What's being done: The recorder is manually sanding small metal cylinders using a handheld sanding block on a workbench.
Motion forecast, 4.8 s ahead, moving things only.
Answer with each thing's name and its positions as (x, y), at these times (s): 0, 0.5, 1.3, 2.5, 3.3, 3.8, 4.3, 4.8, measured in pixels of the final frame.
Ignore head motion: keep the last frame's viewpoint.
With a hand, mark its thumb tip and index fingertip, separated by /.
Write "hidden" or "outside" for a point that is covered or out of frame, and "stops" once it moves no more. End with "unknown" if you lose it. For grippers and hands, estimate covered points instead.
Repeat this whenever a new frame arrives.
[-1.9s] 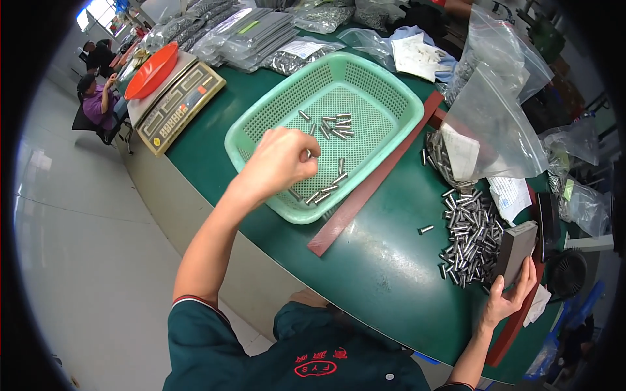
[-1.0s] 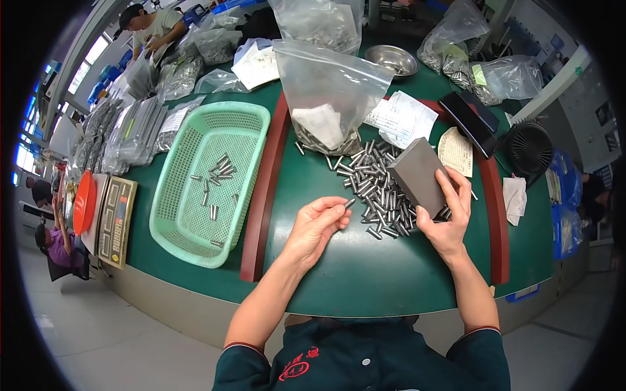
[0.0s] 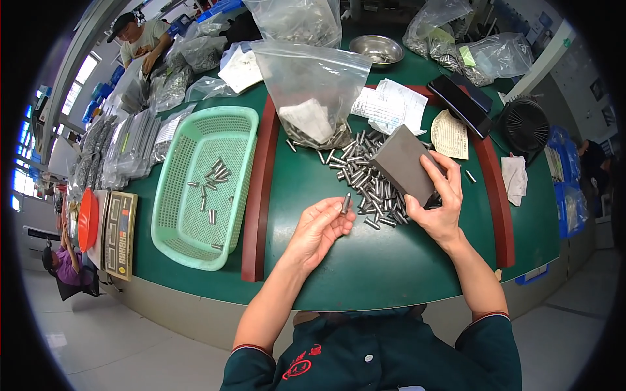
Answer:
gray sanding block: (406, 163) (404, 164) (402, 165) (395, 172) (368, 200) (363, 217) (407, 164) (399, 169)
small metal cylinder: (346, 202) (350, 204) (351, 208) (354, 214) hidden hidden (357, 210) (359, 214)
left hand: (335, 203)/(346, 203) (343, 209)/(349, 203) (348, 216)/(343, 205) (346, 212)/(359, 212) (355, 216)/(362, 214) (363, 226)/(368, 218) (352, 218)/(354, 208) (352, 223)/(354, 213)

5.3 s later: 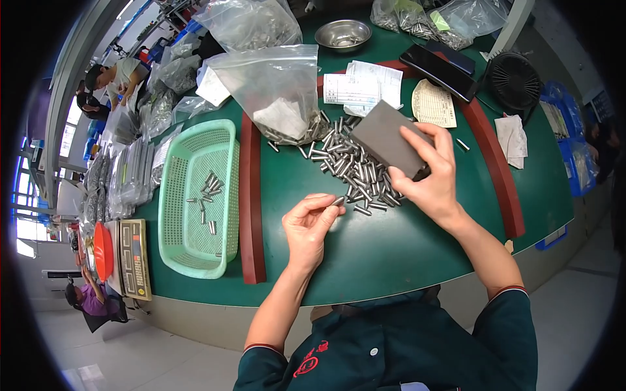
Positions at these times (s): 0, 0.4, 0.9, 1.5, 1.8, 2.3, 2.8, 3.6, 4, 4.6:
gray sanding block: (391, 140) (382, 148) (383, 147) (381, 153) (375, 156) (363, 169) (387, 145) (379, 153) (364, 170) (367, 159)
left hand: (334, 211)/(331, 200) (336, 210)/(331, 203) (332, 210)/(327, 206) (315, 195)/(330, 194) (317, 197)/(333, 197) (329, 204)/(342, 205) (323, 195)/(341, 198) (313, 194)/(330, 209) (317, 196)/(331, 212) (335, 201)/(346, 225)
right hand: (395, 169)/(403, 130) (388, 182)/(396, 141) (391, 180)/(399, 140) (387, 185)/(392, 143) (383, 192)/(386, 149) (381, 200)/(380, 157) (394, 178)/(399, 137) (388, 185)/(391, 145) (377, 205)/(373, 162) (382, 191)/(380, 149)

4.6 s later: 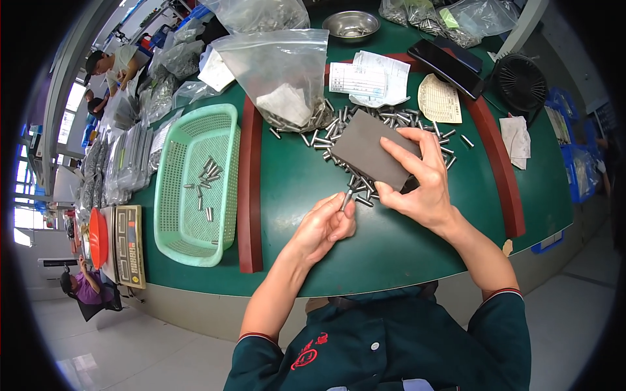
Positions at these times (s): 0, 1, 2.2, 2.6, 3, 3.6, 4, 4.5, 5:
gray sanding block: (372, 150) (370, 153) (355, 156) (375, 147) (374, 146) (369, 166) (385, 146) (431, 113) (430, 112)
small metal cylinder: (346, 199) (342, 198) (357, 208) (340, 197) (367, 209) (342, 190) (344, 192) (210, 234) hidden
left hand: (338, 190)/(348, 215) (334, 189)/(343, 211) (346, 194)/(353, 218) (332, 188)/(340, 211) (355, 200)/(357, 218) (342, 195)/(336, 194) (339, 196)/(336, 198) (211, 236)/(206, 236) (315, 211)/(308, 208)
right hand: (386, 182)/(385, 140) (381, 187)/(378, 148) (372, 191)/(368, 150) (388, 181)/(388, 139) (386, 180)/(384, 142) (382, 200)/(380, 159) (395, 180)/(391, 141) (429, 146)/(439, 108) (431, 145)/(441, 108)

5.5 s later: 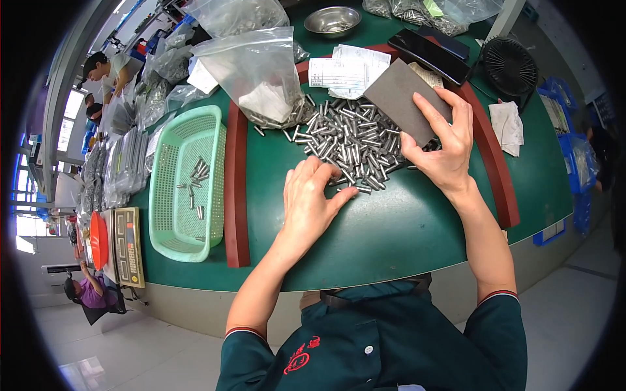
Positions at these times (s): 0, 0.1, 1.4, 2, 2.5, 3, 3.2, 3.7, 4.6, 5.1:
gray sanding block: (404, 101) (404, 101) (400, 105) (398, 107) (397, 112) (395, 113) (390, 115) (393, 114) (343, 161) (385, 113)
small metal cylinder: hidden hidden (292, 174) (299, 175) (296, 176) (303, 178) (306, 178) (335, 161) (338, 169) (340, 173)
left hand: (347, 191)/(334, 178) (352, 191)/(336, 174) (287, 187)/(286, 159) (296, 182)/(302, 158) (293, 181)/(300, 160) (299, 185)/(309, 170) (301, 185)/(313, 170) (323, 170)/(330, 159) (329, 178)/(334, 173) (327, 177)/(333, 174)
right hand: (411, 135)/(414, 96) (410, 136)/(413, 96) (405, 139)/(408, 101) (403, 141)/(405, 103) (403, 146)/(402, 107) (402, 147)/(402, 108) (397, 149)/(399, 110) (395, 147)/(402, 108) (366, 179)/(362, 137) (387, 147)/(394, 109)

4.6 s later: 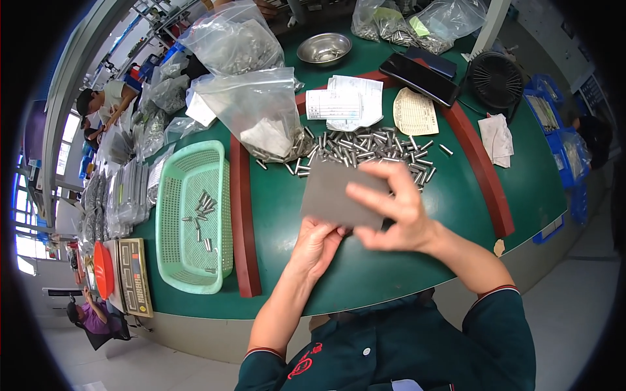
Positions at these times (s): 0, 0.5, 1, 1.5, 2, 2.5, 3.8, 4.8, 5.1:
gray sanding block: (342, 195) (377, 144) (333, 209) (382, 143) (372, 152) (345, 179) (357, 167) (365, 154) (354, 175)
left hand: (329, 210)/(333, 205) (327, 209)/(332, 205) (322, 217)/(323, 214) (335, 214)/(338, 209) (331, 210)/(335, 205) (327, 207)/(333, 207) (328, 208)/(331, 196) (331, 212)/(335, 201) (331, 214)/(335, 202)
right hand: (364, 209)/(358, 171) (381, 177)/(385, 140) (350, 225)/(342, 187) (384, 177)/(392, 138) (377, 185)/(381, 147) (364, 204)/(361, 167) (368, 201)/(365, 163) (374, 198)/(371, 157) (369, 206)/(364, 168)

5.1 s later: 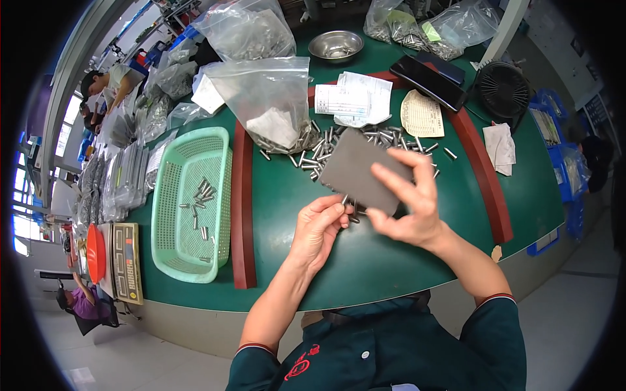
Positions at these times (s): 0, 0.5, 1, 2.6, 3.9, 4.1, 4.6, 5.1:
gray sanding block: (363, 171) (366, 170) (382, 148) (371, 159) (373, 156) (369, 161) (369, 163) (372, 158)
small metal cylinder: (345, 200) (344, 200) (339, 196) (335, 190) stops
left hand: (336, 208)/(341, 197) (332, 209)/(338, 200) (328, 206)/(333, 196) (323, 199)/(329, 189) (325, 200)/(332, 190) (324, 199)/(333, 190) stops
right hand: (375, 203)/(374, 164) (375, 204)/(373, 167) (384, 187)/(385, 149) (380, 195)/(381, 154) (381, 190)/(384, 150) (378, 195)/(379, 156) (378, 198)/(377, 158) (380, 191)/(382, 151)

